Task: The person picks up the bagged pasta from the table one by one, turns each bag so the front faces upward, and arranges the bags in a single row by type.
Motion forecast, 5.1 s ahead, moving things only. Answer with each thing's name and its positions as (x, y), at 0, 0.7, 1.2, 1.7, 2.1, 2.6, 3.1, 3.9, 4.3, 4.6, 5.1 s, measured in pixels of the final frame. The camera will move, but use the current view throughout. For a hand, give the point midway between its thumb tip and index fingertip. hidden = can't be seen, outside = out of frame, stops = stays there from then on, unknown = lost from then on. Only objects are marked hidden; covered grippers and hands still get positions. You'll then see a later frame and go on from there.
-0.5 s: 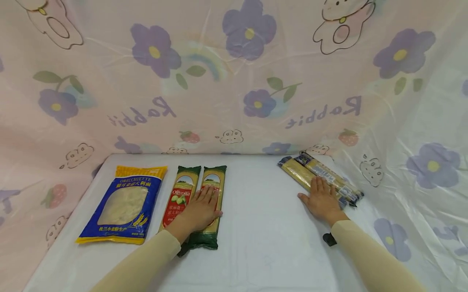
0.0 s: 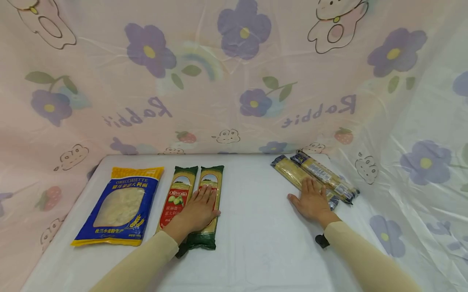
La Sicilia spaghetti pack with dark blue label: (303, 182) (263, 201) (255, 208) (251, 213) (252, 207) (256, 192) (261, 185) (256, 186) (251, 186) (250, 187) (245, 197)
right hand: (300, 187) (256, 209) (250, 225) (268, 234) (268, 230) (268, 225) (269, 220) (259, 224) (262, 211) (261, 212) (260, 219)

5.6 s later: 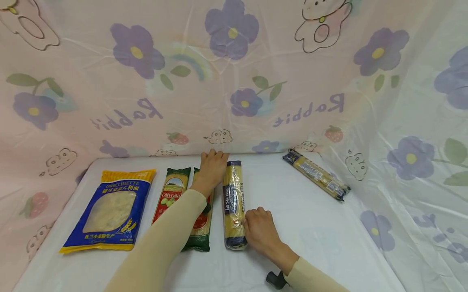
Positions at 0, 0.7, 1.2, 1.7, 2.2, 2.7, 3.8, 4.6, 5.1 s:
clear spaghetti pack with navy and gold top: (316, 174) (316, 174) (316, 174) (316, 174) (316, 173) (307, 181) (273, 198) (260, 202) (259, 205)
left hand: (225, 161) (237, 191) stops
right hand: (247, 225) (239, 232) (252, 213) (297, 175) (318, 177) (307, 183) (274, 198) (260, 205) (258, 208)

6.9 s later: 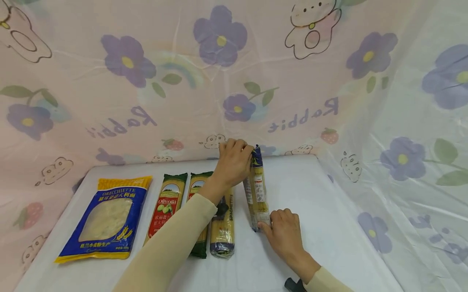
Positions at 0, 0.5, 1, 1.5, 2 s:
clear spaghetti pack with navy and gold top: (257, 189) (255, 187) (250, 193) (246, 193) hidden
left hand: (254, 153) (254, 156) (246, 155) (238, 154) unknown
right hand: (266, 228) (264, 224) (263, 223) (256, 228) unknown

